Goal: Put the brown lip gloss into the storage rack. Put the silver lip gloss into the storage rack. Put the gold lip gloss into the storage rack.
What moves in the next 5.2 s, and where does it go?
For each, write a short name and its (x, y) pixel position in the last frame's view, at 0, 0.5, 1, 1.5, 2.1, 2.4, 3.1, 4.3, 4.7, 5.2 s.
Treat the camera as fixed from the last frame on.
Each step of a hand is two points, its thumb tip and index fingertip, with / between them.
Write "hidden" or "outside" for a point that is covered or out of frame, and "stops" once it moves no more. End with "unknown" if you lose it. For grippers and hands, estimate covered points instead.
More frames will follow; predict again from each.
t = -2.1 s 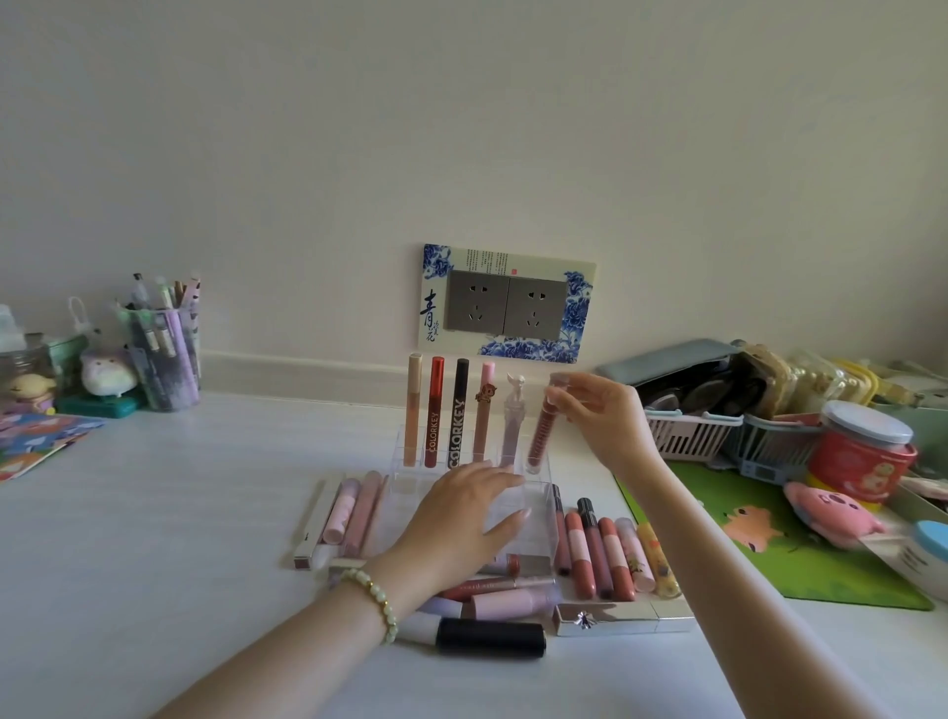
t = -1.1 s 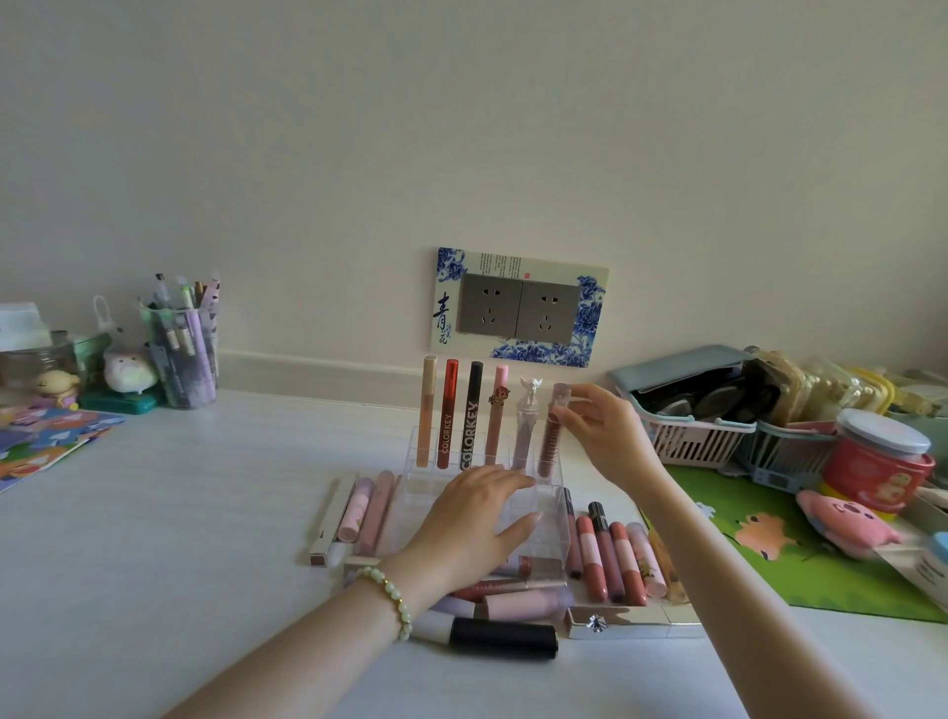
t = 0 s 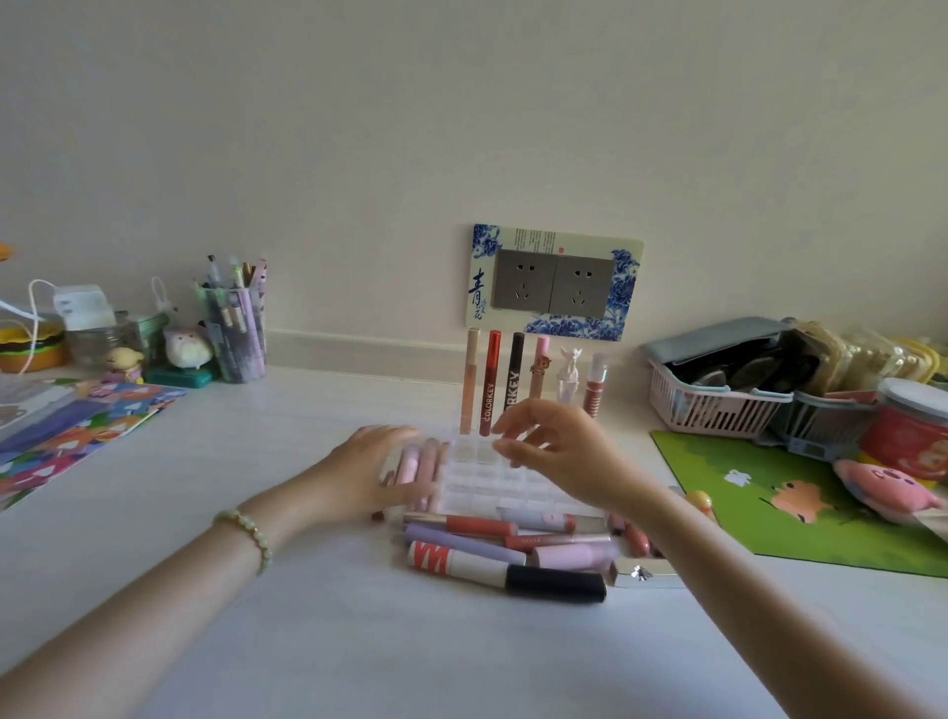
silver square lip gloss: (391, 465) (386, 469) (389, 420) (450, 392) (467, 384) (467, 395) stops
gold square lip gloss: (646, 572) (646, 572) (646, 572) (646, 572) (646, 572) (646, 572) (646, 572) (674, 583) (677, 551) (593, 424)
left hand: (451, 497)/(428, 444) (396, 528)/(402, 424) (410, 487)/(408, 346) (474, 456)/(464, 322) (464, 365)/(474, 324) (463, 379)/(474, 339) (461, 388)/(471, 345) (644, 565)/(637, 533) (656, 550)/(649, 524) (547, 460)/(543, 442)
right hand: (496, 445)/(494, 433) (437, 440)/(436, 435) (429, 418)/(427, 417) (451, 402)/(453, 399) (470, 393)/(468, 379) (469, 409)/(465, 399) (466, 412)/(464, 402) (673, 579)/(665, 559) (670, 546)/(672, 530) (593, 428)/(586, 424)

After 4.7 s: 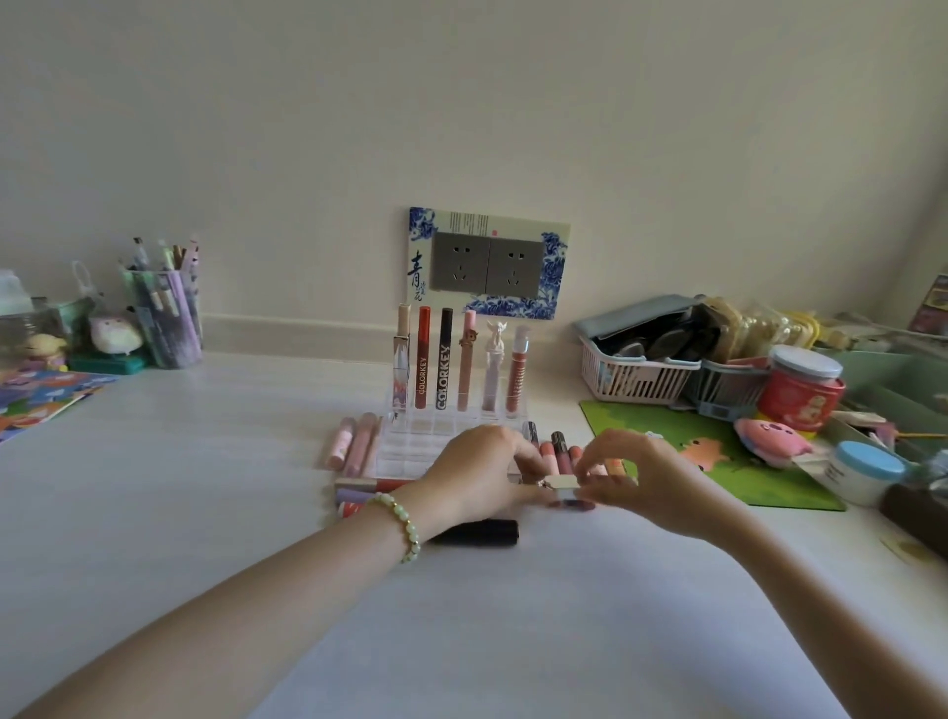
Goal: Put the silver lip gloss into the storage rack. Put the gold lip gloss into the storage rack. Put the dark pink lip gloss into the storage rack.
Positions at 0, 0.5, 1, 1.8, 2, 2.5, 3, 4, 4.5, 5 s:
gold square lip gloss: (570, 488) (501, 383) (449, 352) (427, 375) stops
dark pink lip gloss with black cap: (563, 455) (563, 455) (563, 455) hidden hidden hidden hidden (565, 467) (572, 446) (498, 399)
left hand: (562, 494)/(559, 474) (465, 420)/(464, 405) (421, 436)/(431, 403) (405, 444)/(425, 444) (405, 443)/(425, 444) (409, 442)/(426, 443) (454, 508)/(459, 465) (557, 495)/(549, 460) (547, 468)/(545, 446) (506, 407)/(507, 398)
right hand: (575, 491)/(577, 477) (503, 387)/(502, 387) (446, 346)/(458, 334) (423, 373)/(428, 358) (423, 374)/(425, 366) (436, 368)/(441, 356) (479, 425)/(476, 415) (568, 508)/(548, 419) (570, 487)/(554, 390) (495, 450)/(495, 334)

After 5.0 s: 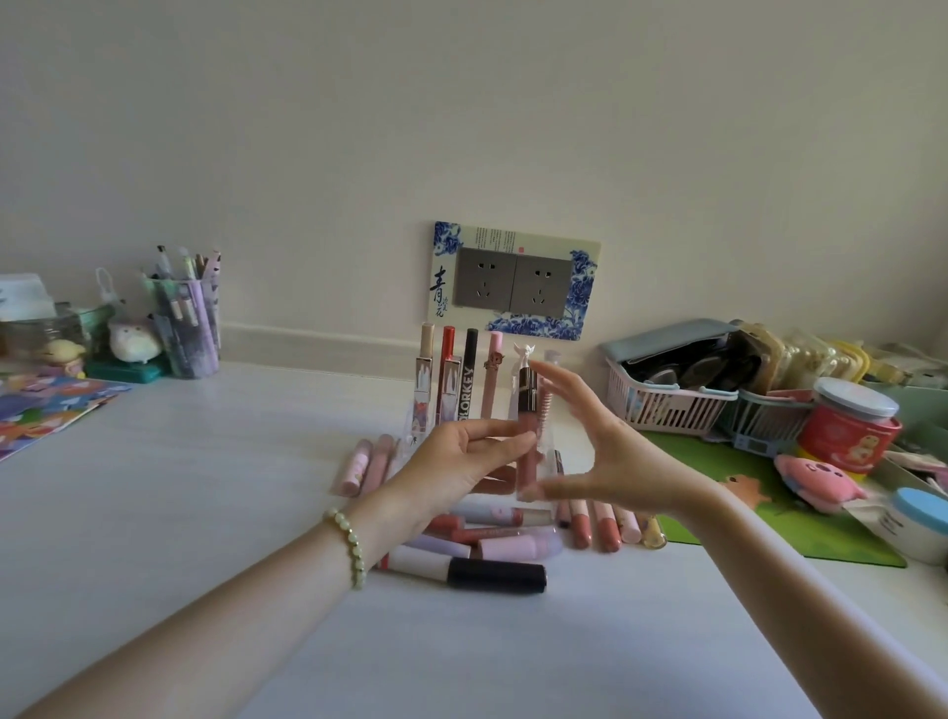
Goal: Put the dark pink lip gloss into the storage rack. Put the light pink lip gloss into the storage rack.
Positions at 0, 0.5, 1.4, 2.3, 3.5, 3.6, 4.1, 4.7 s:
dark pink lip gloss with black cap: (527, 431) (495, 401) (473, 405) stops
light pink lip gloss with black cap: (561, 497) (561, 497) (561, 497) (561, 497) (581, 465) (576, 453) (519, 436) (510, 382)
left hand: (537, 441)/(536, 429) (472, 449)/(474, 436) (463, 486)/(468, 469) (473, 484)/(474, 468) (553, 486)/(553, 470) (551, 462)/(553, 450) (524, 451)/(528, 428) (480, 486)/(491, 461)
right hand: (524, 491)/(527, 361) (500, 366)/(505, 344) (472, 377)/(477, 358) (502, 366)/(505, 354) (571, 510)/(574, 412) (569, 501)/(577, 395) (519, 409)/(516, 365) (513, 353)/(519, 329)

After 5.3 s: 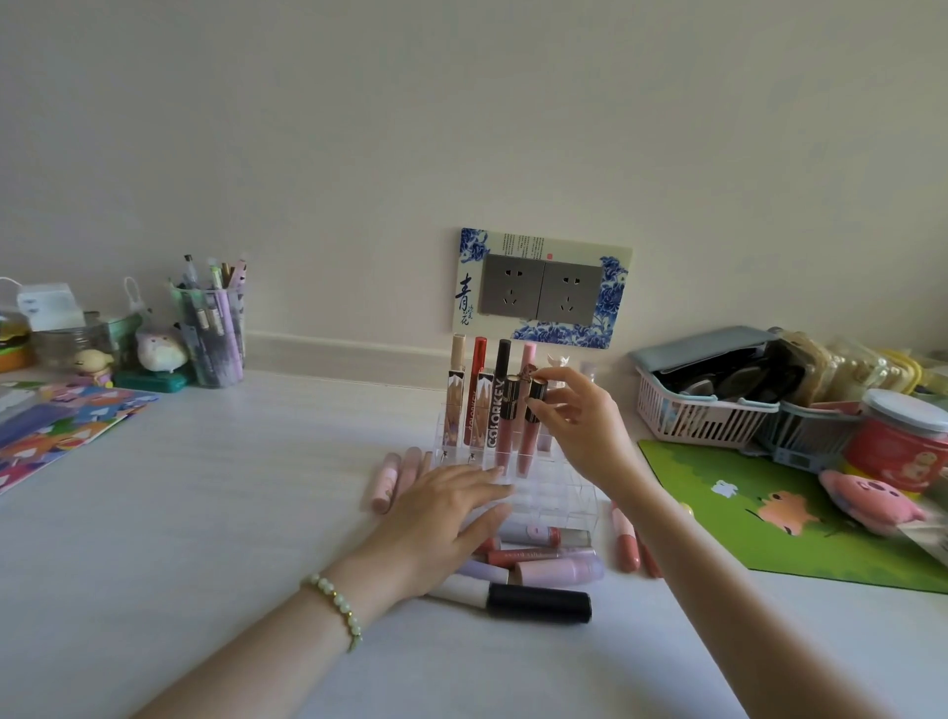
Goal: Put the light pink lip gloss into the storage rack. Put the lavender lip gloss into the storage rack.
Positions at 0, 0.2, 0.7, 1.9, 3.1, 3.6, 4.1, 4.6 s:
lavender lip gloss: (483, 571) (483, 571) (483, 571) (444, 593) (449, 521) (412, 578) (394, 597) (470, 587)
left hand: (511, 506)/(521, 480) (510, 506)/(518, 479) (514, 501)/(517, 476) (453, 606)/(460, 551) (465, 486)/(461, 481) (428, 556)/(401, 542) (429, 507)/(402, 488) (412, 499)/(415, 460)
right hand: (529, 400)/(531, 377) (529, 400)/(530, 375) (537, 392)/(544, 368) (475, 597)/(473, 555) (481, 565)/(489, 542) (448, 595)/(452, 555) (443, 605)/(450, 569) (445, 582)/(456, 569)

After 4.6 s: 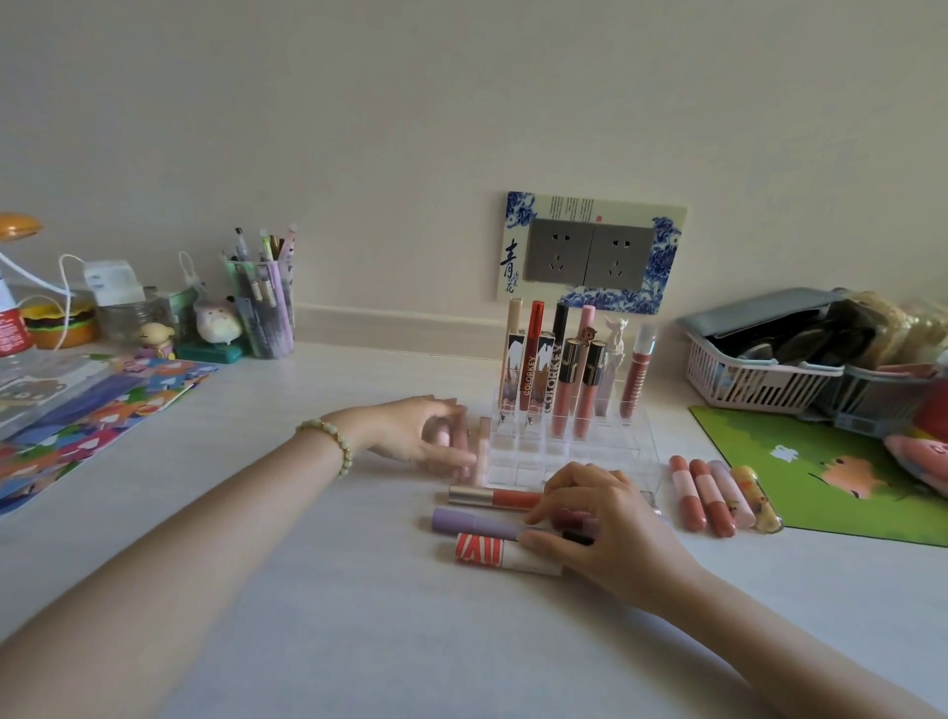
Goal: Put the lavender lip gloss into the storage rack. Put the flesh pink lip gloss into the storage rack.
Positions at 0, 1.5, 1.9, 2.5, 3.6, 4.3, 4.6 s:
flesh pink lip gloss: (459, 440) (661, 349) (643, 366) (625, 387) (628, 388) (647, 391) (647, 391)
short pale pink lip tube: (441, 437) (415, 441) stops
left hand: (475, 460)/(471, 425) (616, 513)/(604, 419) (598, 512)/(600, 439) (595, 504)/(595, 437) (574, 477)/(576, 422) (481, 422)/(465, 426) (472, 418)/(456, 417)
right hand: (522, 536)/(526, 526) (643, 347)/(638, 347) (622, 368)/(626, 356) (607, 391)/(613, 385) (613, 395)/(613, 388) (555, 429)/(572, 428) (552, 426)/(570, 428)

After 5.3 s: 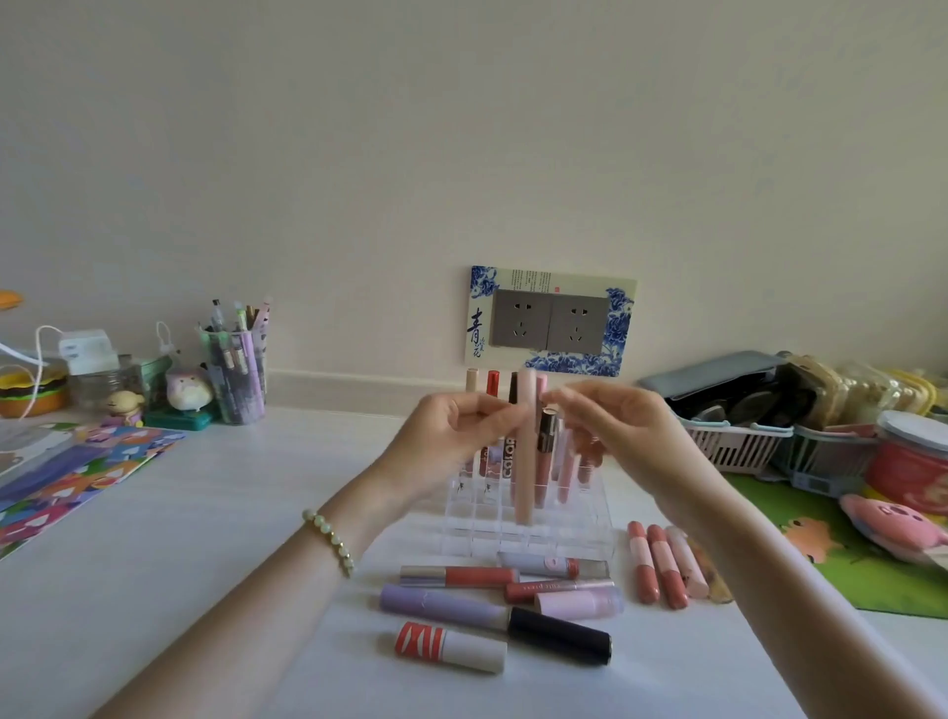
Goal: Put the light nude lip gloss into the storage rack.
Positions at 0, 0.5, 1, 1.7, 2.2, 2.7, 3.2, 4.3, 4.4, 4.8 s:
light nude lip gloss: (526, 446) (560, 465) (562, 464) (516, 400) (511, 402) (523, 403) (528, 401) (612, 433) (610, 442) (599, 465)
left hand: (528, 409)/(536, 421) (562, 461)/(578, 459) (566, 465)/(590, 466) (509, 398)/(516, 400) (502, 399)/(511, 378) (515, 414)/(518, 393) (508, 408)/(513, 387) (581, 549)/(587, 529) stops
right hand: (555, 392)/(539, 403) (575, 392)/(565, 415) (577, 395)/(585, 423) (579, 410)/(565, 402) (562, 459)/(552, 426) (580, 409)/(560, 395) (571, 428)/(584, 419) (622, 401)/(622, 381) (618, 409)/(617, 391) (600, 429)/(605, 419)

